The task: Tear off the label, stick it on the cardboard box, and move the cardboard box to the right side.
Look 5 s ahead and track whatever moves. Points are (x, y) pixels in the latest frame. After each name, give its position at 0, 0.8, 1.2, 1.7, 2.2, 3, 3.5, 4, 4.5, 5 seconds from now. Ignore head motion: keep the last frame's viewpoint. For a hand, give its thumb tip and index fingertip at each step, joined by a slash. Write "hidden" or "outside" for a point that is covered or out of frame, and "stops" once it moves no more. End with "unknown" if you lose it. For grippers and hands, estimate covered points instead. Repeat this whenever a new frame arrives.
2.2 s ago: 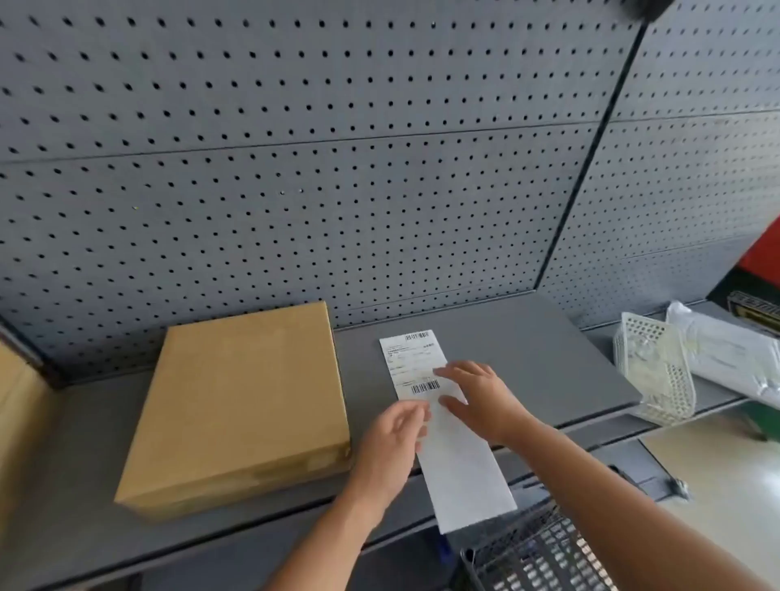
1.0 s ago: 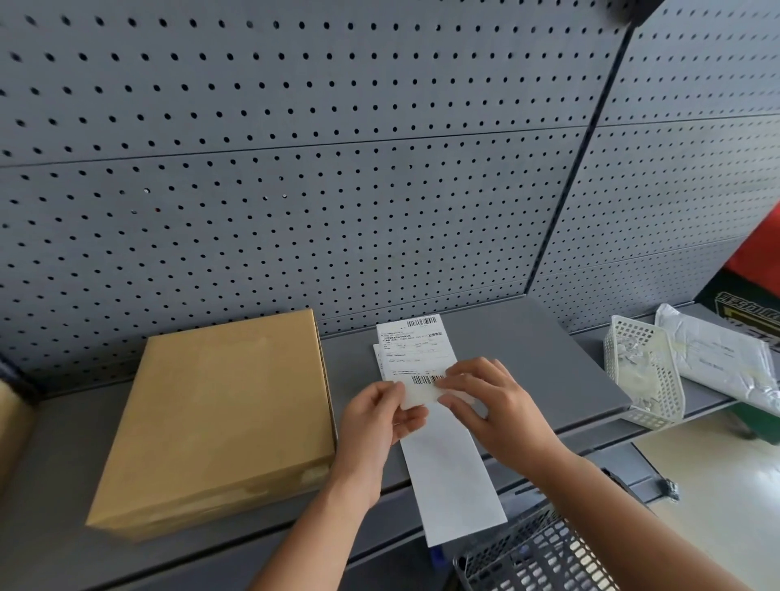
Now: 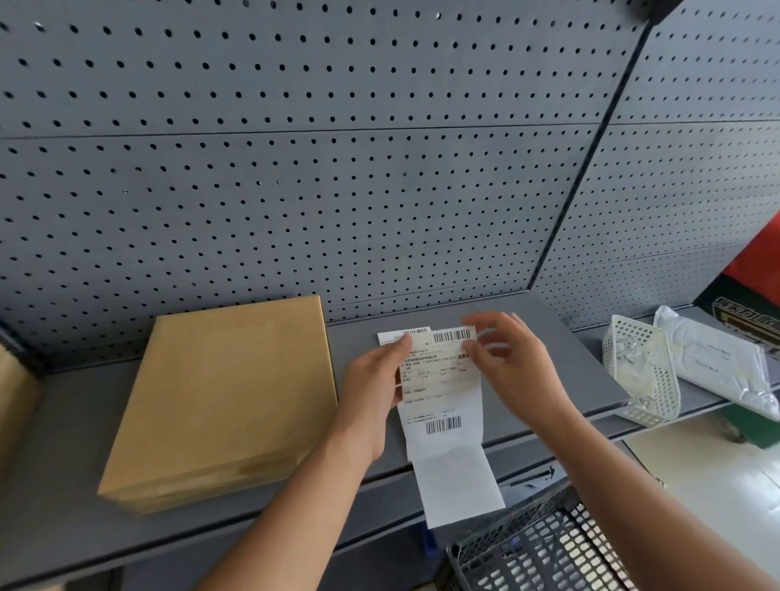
white barcode shipping label: (440, 388) (444, 398) (436, 389) (430, 389) (431, 388) (437, 318) (524, 241) (433, 330) (272, 378) (209, 370)
white backing paper strip: (455, 475) (450, 481) (447, 468) (447, 466) (445, 465) (440, 427) (438, 421) (340, 399) stops
left hand: (408, 339)/(426, 349) (401, 333)/(416, 346) (406, 340)/(412, 345) (409, 347)/(416, 347) (406, 339)/(409, 345) (383, 340)/(393, 339) (377, 348)/(384, 347) (321, 290)/(350, 287) (222, 360)/(233, 363) (147, 361)/(165, 365)
right hand: (467, 343)/(462, 325) (426, 344)/(417, 335) (426, 343)/(413, 334) (428, 341)/(410, 334) (424, 345)/(419, 343) (515, 290)/(510, 290) (620, 212)/(637, 192) (483, 279)/(477, 272) (285, 302)/(263, 270) (252, 352)/(248, 371)

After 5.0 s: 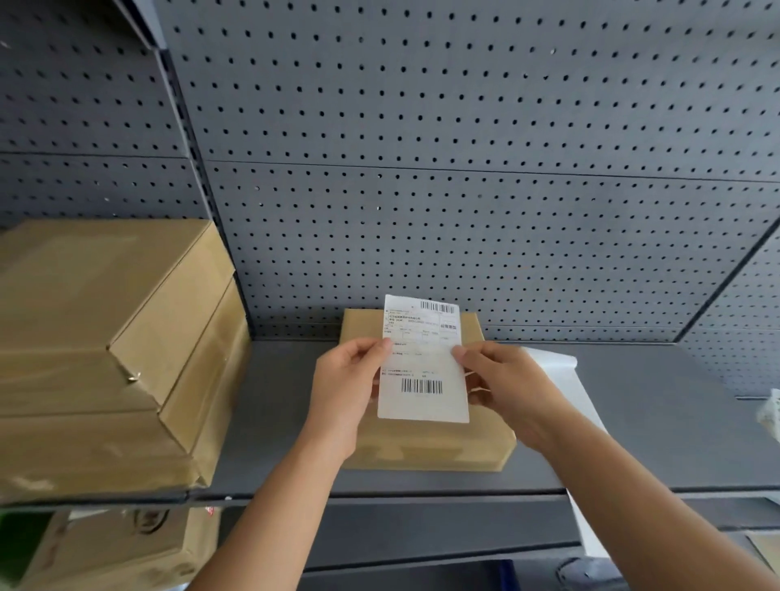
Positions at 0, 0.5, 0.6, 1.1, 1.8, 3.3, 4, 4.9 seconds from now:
white barcode shipping label: (422, 358) (420, 361) (419, 365) (418, 374) (415, 375) (423, 373) stops
left hand: (387, 342)/(396, 348) (390, 346)/(386, 362) (391, 351)/(383, 369) (389, 358)/(375, 367) (408, 356)/(404, 327) (418, 431)/(415, 386) (398, 403)/(392, 358) (360, 368)/(339, 342)
right hand: (458, 350)/(448, 366) (449, 348)/(452, 363) (448, 352)/(454, 365) (446, 365)/(455, 371) (421, 358)/(416, 340) (425, 439)/(417, 401) (466, 427)/(459, 391) (476, 377)/(482, 352)

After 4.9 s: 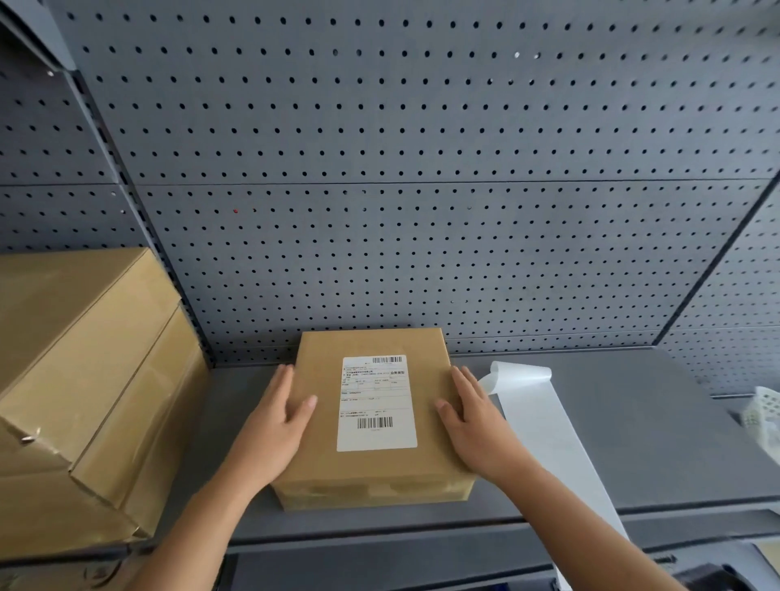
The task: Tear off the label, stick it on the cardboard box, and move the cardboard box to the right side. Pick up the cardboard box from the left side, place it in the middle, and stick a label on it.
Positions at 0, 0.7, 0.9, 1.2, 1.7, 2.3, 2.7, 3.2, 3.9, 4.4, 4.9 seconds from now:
flat brown cardboard box: (373, 412) (634, 381) (684, 386) (680, 398) stops
flat brown cardboard box: (61, 341) (61, 341) (61, 341) (61, 341) (61, 341) (61, 341) (64, 347) (51, 351) (369, 372) (375, 414) (374, 417)
white barcode shipping label: (375, 402) (647, 365) (701, 373) (691, 387) stops
left hand: (315, 397)/(296, 369) (572, 385)/(569, 362) (633, 388)/(624, 368) (634, 400)/(609, 383) (540, 355)/(504, 324) outside outside outside (263, 396)/(264, 383) (304, 447)/(295, 431) (307, 433)/(287, 399)
right hand: (439, 399)/(448, 371) (721, 365)/(713, 357) (771, 377)/(763, 371) (756, 387)/(750, 382) (718, 360)/(713, 349) (172, 265)/(172, 246) (11, 319)/(56, 273) (57, 320)/(71, 281) (441, 342)/(448, 314) (441, 387)/(441, 365) (516, 379)/(519, 342)

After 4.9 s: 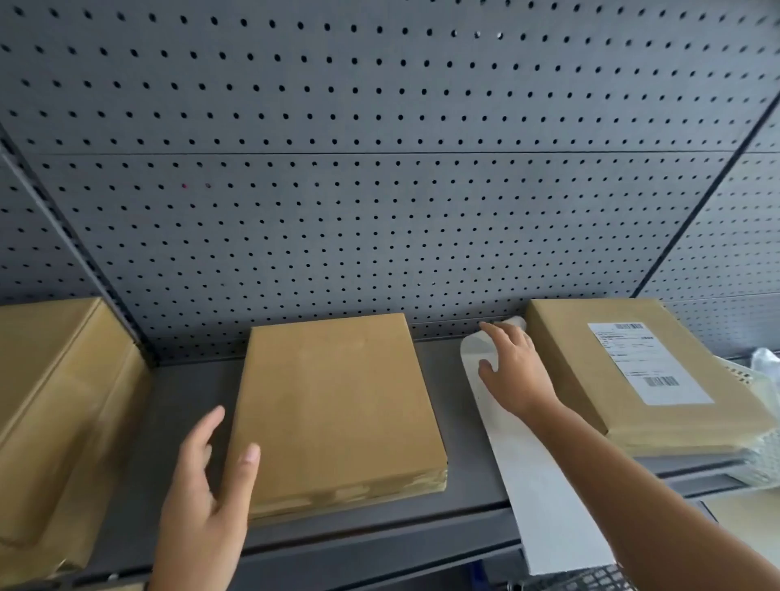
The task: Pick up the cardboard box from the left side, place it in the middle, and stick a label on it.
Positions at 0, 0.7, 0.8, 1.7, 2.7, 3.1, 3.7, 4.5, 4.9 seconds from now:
white barcode shipping label: hidden hidden hidden hidden hidden (612, 357) (621, 291) (629, 258) (499, 336)
white backing paper strip: (534, 463) (541, 460) (556, 466) (576, 488) (569, 476) (593, 448) (587, 428) (578, 497) (548, 504)
left hand: (257, 444)/(234, 405) (481, 378)/(496, 398) (518, 367)/(531, 396) (559, 448)/(568, 431) (546, 463)/(548, 436) (545, 461)/(547, 435) (541, 463)/(536, 435) (546, 440)/(530, 426) (448, 317)/(486, 339)
right hand: (485, 363)/(488, 325) (535, 336)/(523, 323) (553, 340)/(544, 319) (592, 439)/(581, 422) (583, 408)/(580, 407) (632, 307)/(630, 314) (677, 222)/(668, 228) (684, 216)/(678, 216) (547, 345)/(543, 344)

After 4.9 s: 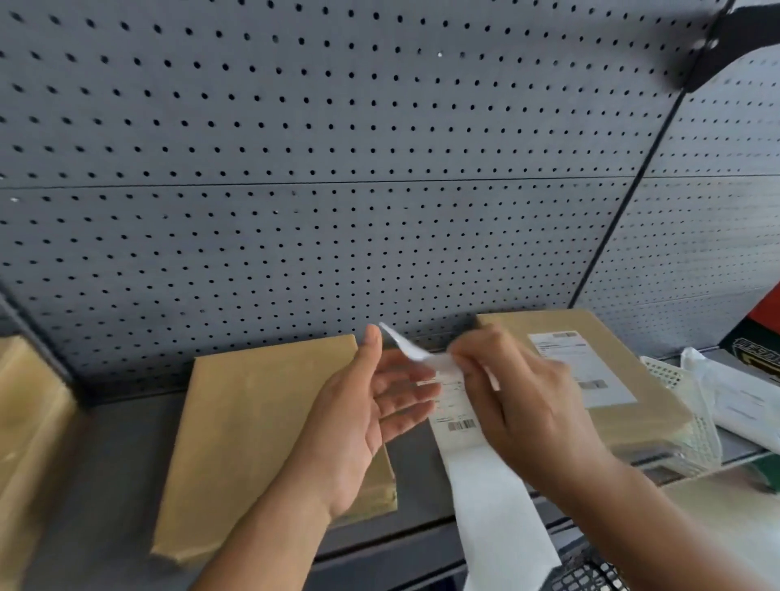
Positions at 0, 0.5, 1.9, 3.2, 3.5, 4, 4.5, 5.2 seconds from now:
white barcode shipping label: (420, 353) (319, 399) (281, 413) stops
left hand: (378, 338)/(418, 356) (288, 386)/(302, 380) (251, 400)/(243, 400) (255, 401)/(234, 391) (265, 392)/(260, 358) (260, 404)/(252, 366) (270, 436)/(271, 390) (267, 499)/(273, 431)
right hand: (463, 359)/(459, 358) (359, 392)/(354, 379) (307, 391)/(318, 387) (309, 392)/(315, 379) (293, 388)/(293, 371) (302, 393)/(300, 363) (275, 433)/(274, 393) (279, 493)/(280, 446)

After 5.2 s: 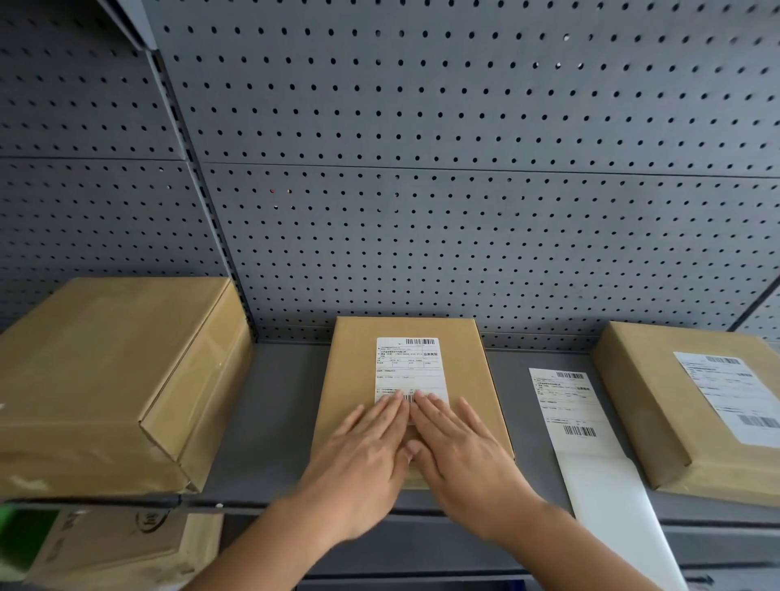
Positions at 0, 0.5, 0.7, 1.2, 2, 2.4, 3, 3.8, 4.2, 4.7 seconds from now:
flat brown cardboard box: (408, 397) (408, 397) (407, 403) (420, 403) (767, 355) (769, 365) (772, 366) hidden hidden hidden
flat brown cardboard box: (122, 359) (122, 359) (122, 359) (122, 359) (122, 359) (122, 359) (122, 359) (122, 359) (122, 359) (65, 375)
white barcode shipping label: (409, 377) (409, 377) (409, 377) (424, 382) (778, 331) outside outside hidden hidden hidden
left hand: (412, 441)/(412, 388) (345, 433)/(334, 383) (338, 422)/(321, 392) (369, 418)/(361, 406) (708, 357)/(689, 344) (747, 382)/(692, 369) (676, 345)/(630, 315) (95, 307)/(80, 286) outside outside
right hand: (414, 442)/(411, 404) (473, 449)/(472, 401) (480, 428)/(496, 394) (507, 419)/(500, 402) outside outside outside (297, 290)/(298, 264) (167, 314)/(189, 282) (172, 342)/(180, 338)

